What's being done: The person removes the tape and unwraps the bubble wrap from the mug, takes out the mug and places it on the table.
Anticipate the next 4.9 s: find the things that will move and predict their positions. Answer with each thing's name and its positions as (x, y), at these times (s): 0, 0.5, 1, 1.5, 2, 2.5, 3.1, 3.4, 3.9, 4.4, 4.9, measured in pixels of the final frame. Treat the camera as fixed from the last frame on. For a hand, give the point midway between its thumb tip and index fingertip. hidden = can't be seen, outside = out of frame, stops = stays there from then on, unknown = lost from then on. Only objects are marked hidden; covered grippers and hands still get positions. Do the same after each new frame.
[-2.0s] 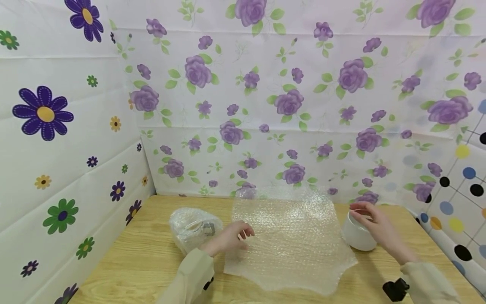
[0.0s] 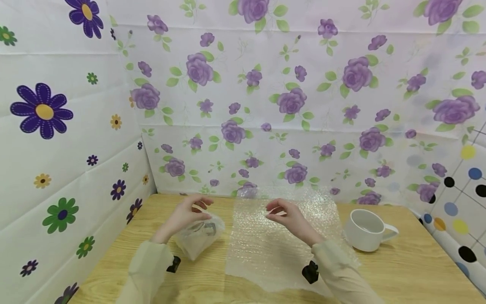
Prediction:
white mug with dark rim and grey handle: (197, 235) (197, 235) (197, 235) (197, 235) (197, 235) (197, 235) (197, 229) (197, 229) (197, 230) (199, 228) (209, 224)
bubble wrap covering a mug: (197, 235) (197, 235) (197, 235) (197, 235) (197, 235) (197, 235) (199, 228) (199, 227) (199, 229) (201, 228) (211, 223)
left hand: (211, 206) (193, 205) (185, 204) (175, 205) (168, 209) (169, 216) (176, 220) (177, 220) (178, 219) (181, 215) (189, 212)
right hand: (263, 211) (256, 214) (247, 218) (234, 222) (226, 224) (221, 223) (218, 225) (218, 224) (216, 224) (219, 222) (227, 220)

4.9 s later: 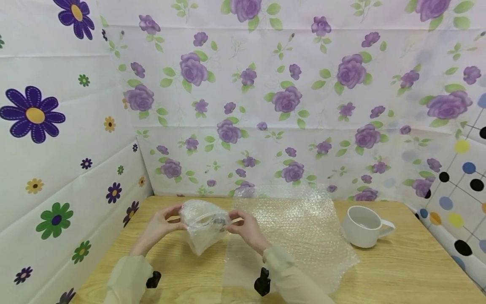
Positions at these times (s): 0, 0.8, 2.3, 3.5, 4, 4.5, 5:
white mug with dark rim and grey handle: (204, 225) (217, 223) (247, 219) (265, 217) (273, 217) (275, 220) (276, 221)
bubble wrap covering a mug: (204, 225) (218, 222) (247, 218) (265, 216) (273, 216) (275, 219) (276, 221)
left hand: (186, 213) (200, 210) (229, 207) (248, 208) (255, 209) (258, 211) (260, 213)
right hand: (224, 220) (238, 217) (265, 209) (283, 205) (290, 205) (294, 207) (295, 211)

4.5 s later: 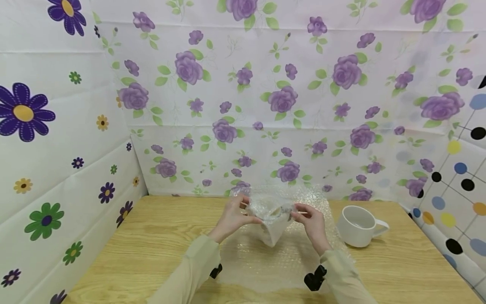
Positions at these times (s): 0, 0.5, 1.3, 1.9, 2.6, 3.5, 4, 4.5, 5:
left hand: (253, 211) (256, 213) (257, 216) (257, 215) (257, 216) (256, 216) (257, 216) (252, 212) (247, 219)
right hand: (289, 207) (291, 211) (292, 214) (296, 211) (287, 204) (276, 209) stops

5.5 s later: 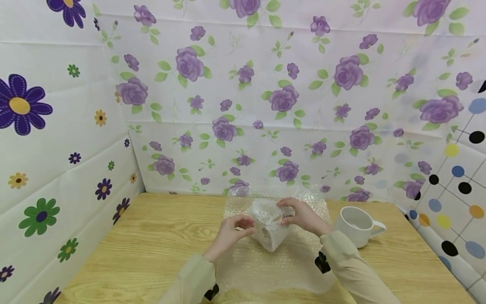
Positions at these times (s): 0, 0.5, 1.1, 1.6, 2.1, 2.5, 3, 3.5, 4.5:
left hand: (251, 225) (254, 224) (256, 224) (255, 222) (257, 226) (257, 226) (256, 226) (256, 227) (244, 213)

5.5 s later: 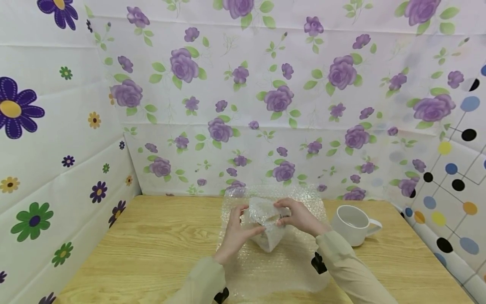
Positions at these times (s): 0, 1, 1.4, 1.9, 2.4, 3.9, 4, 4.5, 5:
right hand: (271, 212) (272, 212) (273, 210) (277, 204) (290, 199) (301, 209) (301, 209) (300, 205) (294, 204)

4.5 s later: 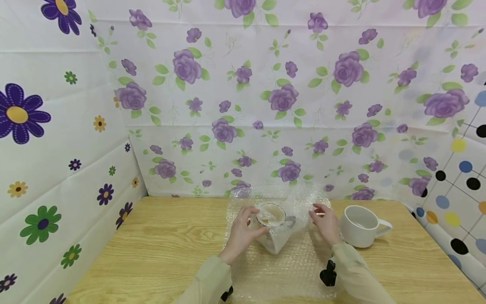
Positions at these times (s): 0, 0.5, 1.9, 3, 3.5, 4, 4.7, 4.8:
bubble wrap covering a mug: (281, 228) (280, 228) (275, 232) (275, 232) stops
left hand: (261, 218) (261, 218) (261, 218) (259, 214) (257, 210) (249, 203) (233, 203) (229, 204)
right hand: (306, 206) (300, 204) (277, 212) stops

